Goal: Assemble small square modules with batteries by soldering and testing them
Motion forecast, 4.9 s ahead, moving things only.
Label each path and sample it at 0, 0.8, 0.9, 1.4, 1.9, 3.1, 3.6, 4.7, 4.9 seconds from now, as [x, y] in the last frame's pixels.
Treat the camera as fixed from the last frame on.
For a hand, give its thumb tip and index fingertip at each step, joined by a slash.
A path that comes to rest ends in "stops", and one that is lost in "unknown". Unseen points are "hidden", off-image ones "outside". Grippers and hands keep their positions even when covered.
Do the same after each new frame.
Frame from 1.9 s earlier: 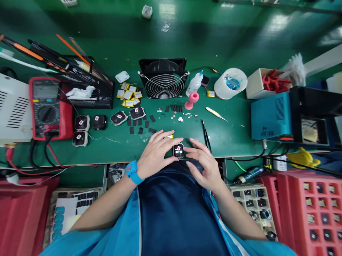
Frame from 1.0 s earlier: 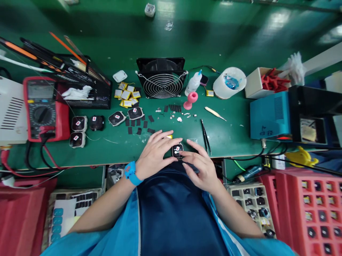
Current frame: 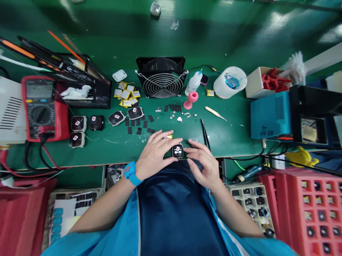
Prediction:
square watch module with yellow battery: [177, 151] [177, 151] [176, 149] [174, 146] [167, 151] [171, 151] stops
black tweezers: [205, 137] [205, 137] [205, 137] [205, 137] [205, 137] [205, 137] [205, 137] [189, 128] [167, 125]
left hand: [177, 158]/[182, 141] [177, 155]/[183, 141] [176, 155]/[180, 141] [171, 148]/[174, 136] [162, 156]/[169, 144] [172, 158]/[175, 149] [170, 160]/[174, 156] [167, 160]/[171, 158] [166, 160]/[170, 159]
right hand: [189, 160]/[185, 159] [189, 159]/[185, 158] [188, 159]/[186, 155] [185, 150]/[183, 147] [185, 150]/[181, 145] [176, 161]/[167, 160] [174, 161]/[167, 160] [172, 135]/[179, 131] [154, 131]/[159, 128]

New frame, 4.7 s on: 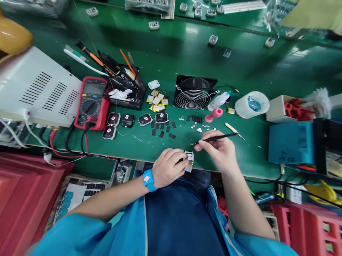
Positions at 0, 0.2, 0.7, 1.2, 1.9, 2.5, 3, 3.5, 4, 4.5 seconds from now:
black tweezers: [216, 138] [196, 132] [188, 125] [218, 151] [217, 163] [217, 161] [217, 162] [218, 164] [216, 164] [215, 166]
small black foam pad: [172, 136] [172, 136] [172, 136] [188, 155] [188, 156] [185, 157] hidden hidden hidden hidden
right hand: [198, 142]/[203, 140] [183, 136]/[185, 134] [173, 131]/[178, 129] [202, 147]/[202, 148] [203, 157]/[202, 158] [202, 155]/[201, 157] [202, 155]/[201, 157] [203, 158]/[200, 158] [202, 159]/[198, 160] [202, 162]/[198, 163]

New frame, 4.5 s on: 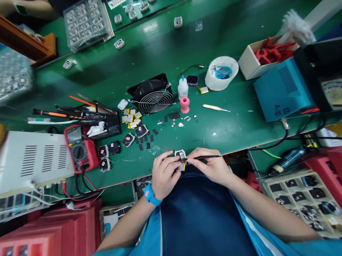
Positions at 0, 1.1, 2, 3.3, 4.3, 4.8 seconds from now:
square watch module with yellow battery: [181, 156] [179, 158] [179, 159] [179, 159] [174, 158] [172, 157]
black tweezers: [203, 157] [214, 141] stops
left hand: [179, 165]/[180, 165] [178, 164]/[181, 164] [179, 164]/[181, 156] [176, 160]/[181, 153] [173, 158]/[177, 158] [169, 164]/[176, 158]
right hand: [189, 159]/[186, 162] [190, 164]/[190, 158] [180, 158]/[184, 162] [181, 160]/[184, 162] [178, 161]/[174, 160] [180, 162]/[174, 161]

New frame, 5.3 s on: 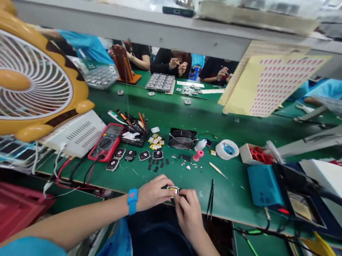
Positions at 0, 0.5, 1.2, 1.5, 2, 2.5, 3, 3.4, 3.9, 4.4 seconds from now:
square watch module with yellow battery: [173, 192] [172, 191] [172, 191] [175, 189] [182, 190] [175, 188] [175, 189] stops
black tweezers: [211, 198] [211, 198] [212, 192] [210, 186] [210, 189] [207, 186] [211, 197] [194, 208] [200, 202] [210, 180]
left hand: [170, 197]/[175, 194] [170, 196]/[172, 195] [169, 196]/[172, 189] [174, 192]/[177, 187] [180, 184]/[180, 188] [175, 190]/[178, 179] [176, 196]/[180, 181] [177, 196]/[174, 194] [176, 194]/[177, 191] [175, 199]/[183, 184]
right hand: [179, 198]/[173, 198] [174, 192]/[173, 194] [205, 187]/[213, 195] [210, 187]/[211, 194] [182, 191]/[180, 184] [209, 189]/[209, 192] [197, 194]/[197, 194] [181, 203]/[178, 200] [186, 200]/[184, 198] [200, 194]/[202, 192]

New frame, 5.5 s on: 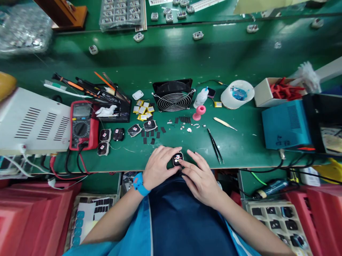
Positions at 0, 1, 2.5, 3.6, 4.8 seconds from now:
black tweezers: [215, 146] [208, 145] [201, 180] [205, 175] [205, 140]
left hand: [179, 163]/[182, 149] [177, 162]/[184, 148] [178, 163]/[183, 148] [177, 165]/[179, 164] [182, 155]/[182, 149]
right hand: [185, 176]/[180, 174] [209, 146]/[211, 148] [187, 169]/[182, 168] [189, 168]/[183, 165] [198, 137]/[192, 134]

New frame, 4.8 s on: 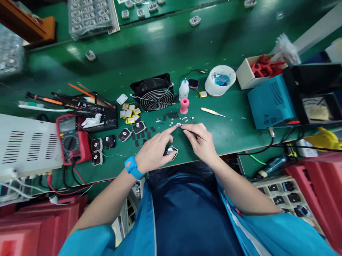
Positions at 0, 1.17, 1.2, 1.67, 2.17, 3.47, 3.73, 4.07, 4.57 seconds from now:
square watch module with yellow battery: [172, 151] [107, 95] [100, 80] [123, 51] [138, 32] stops
black tweezers: [192, 133] [208, 133] [208, 133] [208, 133] [208, 133] [197, 132] [213, 137] [207, 145] [201, 153]
square watch module with black screen: [139, 127] [139, 127] [139, 127] [139, 127] [139, 127] [173, 152] stops
left hand: [174, 151]/[172, 146] [107, 93]/[107, 94] [105, 78]/[105, 80] unknown
right hand: [186, 131]/[179, 130] [210, 127]/[217, 133] [210, 127]/[216, 133] [213, 125]/[216, 133] [213, 125]/[216, 133] [197, 132]/[199, 135] [199, 140]/[199, 140] [190, 148]/[188, 149] [184, 153]/[181, 153]

